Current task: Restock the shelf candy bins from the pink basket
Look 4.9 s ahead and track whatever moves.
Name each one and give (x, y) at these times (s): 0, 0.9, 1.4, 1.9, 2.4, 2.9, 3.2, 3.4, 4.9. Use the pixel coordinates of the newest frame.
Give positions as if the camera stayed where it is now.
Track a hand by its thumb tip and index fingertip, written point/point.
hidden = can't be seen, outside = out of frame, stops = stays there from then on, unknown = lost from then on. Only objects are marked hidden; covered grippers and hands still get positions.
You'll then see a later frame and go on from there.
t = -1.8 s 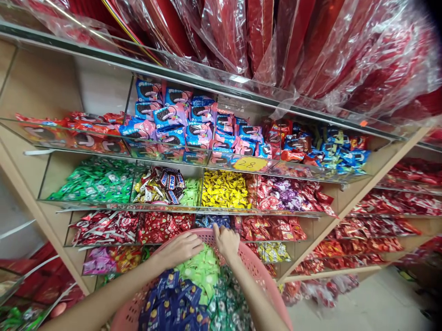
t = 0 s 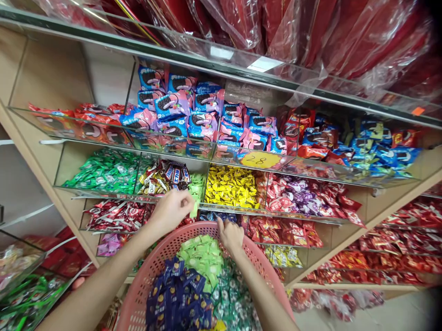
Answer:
pink plastic basket: (206, 290) (207, 289) (206, 288) (210, 288) (210, 294) (207, 286) (205, 279) (207, 277) (208, 291)
handful of light green candies: (194, 208) (194, 241) (192, 188) (194, 188) hidden hidden hidden hidden hidden
handful of light green candies: hidden hidden hidden hidden (203, 225) (191, 242) (190, 185) (193, 180) hidden
left hand: (193, 202)/(192, 208) (201, 232)/(198, 239) (197, 188)/(194, 186) (198, 185)/(195, 185) (202, 222)/(196, 227) (199, 239)/(198, 237) (197, 185)/(196, 187) (196, 180)/(199, 181) (204, 229)/(203, 232)

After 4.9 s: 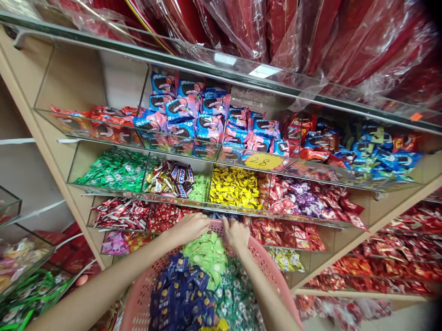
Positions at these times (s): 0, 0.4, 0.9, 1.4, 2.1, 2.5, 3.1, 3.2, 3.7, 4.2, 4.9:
pink plastic basket: (211, 289) (211, 287) (210, 285) (214, 281) (214, 287) (210, 292) (211, 288) (212, 287) (214, 281) stops
handful of light green candies: (202, 234) (211, 240) (199, 189) (199, 186) hidden hidden hidden hidden hidden hidden hidden
handful of light green candies: hidden hidden hidden hidden hidden hidden (201, 239) (199, 222) (196, 182) hidden hidden
left hand: (207, 227)/(206, 230) (212, 234)/(214, 233) (205, 188)/(202, 191) (205, 189)/(206, 178) (200, 174)/(203, 173) (205, 232)/(203, 233) (203, 236)/(209, 235) (204, 223)/(206, 222) (202, 184)/(200, 179) (194, 182)/(198, 178) (198, 175)/(197, 176)
right hand: (225, 217)/(229, 226) (223, 218)/(227, 227) (224, 220)/(229, 228) (228, 219)/(232, 228) (229, 218)/(233, 227) (224, 218)/(229, 226) (225, 219)/(230, 227) (227, 220)/(231, 228) (232, 221)/(235, 230) stops

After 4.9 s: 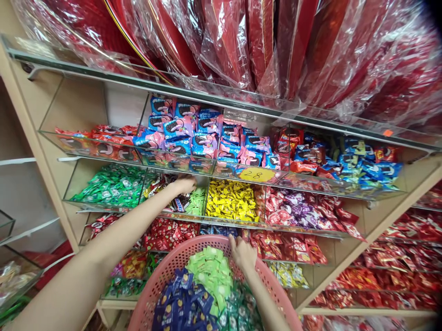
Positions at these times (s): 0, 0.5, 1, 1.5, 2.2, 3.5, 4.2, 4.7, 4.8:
pink plastic basket: (215, 300) (216, 303) (214, 300) (213, 303) (210, 315) (208, 297) (208, 293) (208, 298) (208, 298)
handful of light green candies: hidden hidden hidden hidden hidden (200, 255) (195, 188) stops
left hand: (196, 189)/(194, 189) (193, 191)/(191, 191) (193, 190)/(192, 192) (196, 187)/(196, 189) (193, 193)/(195, 195) (203, 251)/(203, 253) (200, 183)/(204, 181) stops

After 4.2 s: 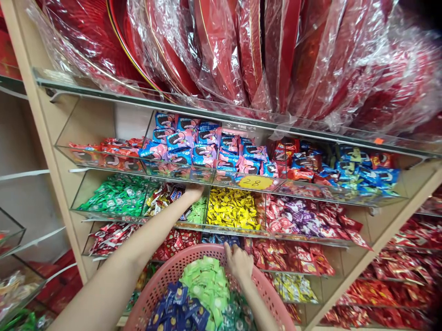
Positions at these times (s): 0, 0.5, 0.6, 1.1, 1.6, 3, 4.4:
pink plastic basket: (210, 306) (211, 311) (210, 311) (211, 326) outside (209, 325) outside
left hand: (202, 191)/(205, 189) (201, 190)/(204, 186) (202, 189)/(204, 187) (196, 207)/(201, 201) (216, 273)/(223, 275) (224, 294)/(226, 292) (215, 247)/(209, 252)
right hand: (228, 243)/(232, 253) (229, 245)/(233, 255) (229, 245)/(232, 255) (229, 244)/(233, 254) (224, 242)/(230, 252) (223, 242)/(228, 252) (219, 243)/(222, 255)

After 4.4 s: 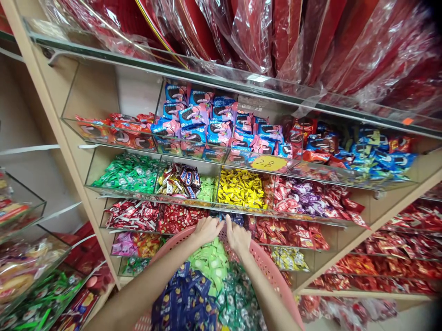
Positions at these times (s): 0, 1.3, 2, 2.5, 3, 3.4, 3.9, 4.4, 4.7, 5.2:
pink plastic basket: (215, 292) (183, 290) (179, 288) (177, 287) (178, 291) (179, 294) (179, 303) (182, 310) stops
left hand: (223, 223)/(217, 227) (193, 232)/(191, 236) unknown
right hand: (227, 219)/(229, 229) (197, 234)/(200, 240) (203, 193)/(203, 195) (204, 191)/(205, 194) (204, 191)/(205, 194) (198, 255)/(196, 256) (192, 275)/(191, 278) (196, 283)/(194, 286) stops

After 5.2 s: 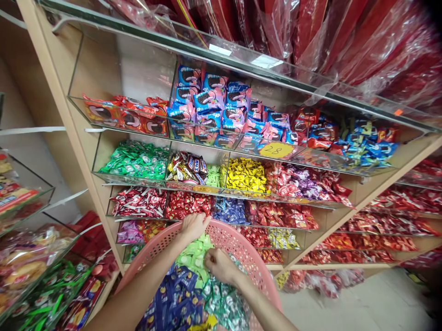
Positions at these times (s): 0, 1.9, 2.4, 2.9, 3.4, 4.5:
pink plastic basket: (198, 286) (196, 276) (194, 273) (190, 273) (190, 270) (198, 276)
handful of light green candies: (207, 262) (217, 216) (215, 175) (213, 176) (210, 177) hidden
left hand: (209, 216)/(204, 221) (206, 213)/(201, 217) (202, 213)/(197, 217) (198, 212)/(193, 217) (198, 210)/(193, 215) (210, 210)/(204, 217)
right hand: (210, 261)/(207, 266) (210, 224)/(213, 229) (213, 172)/(212, 171) (214, 173)/(211, 173) (215, 165)/(211, 161) (203, 250)/(205, 247)

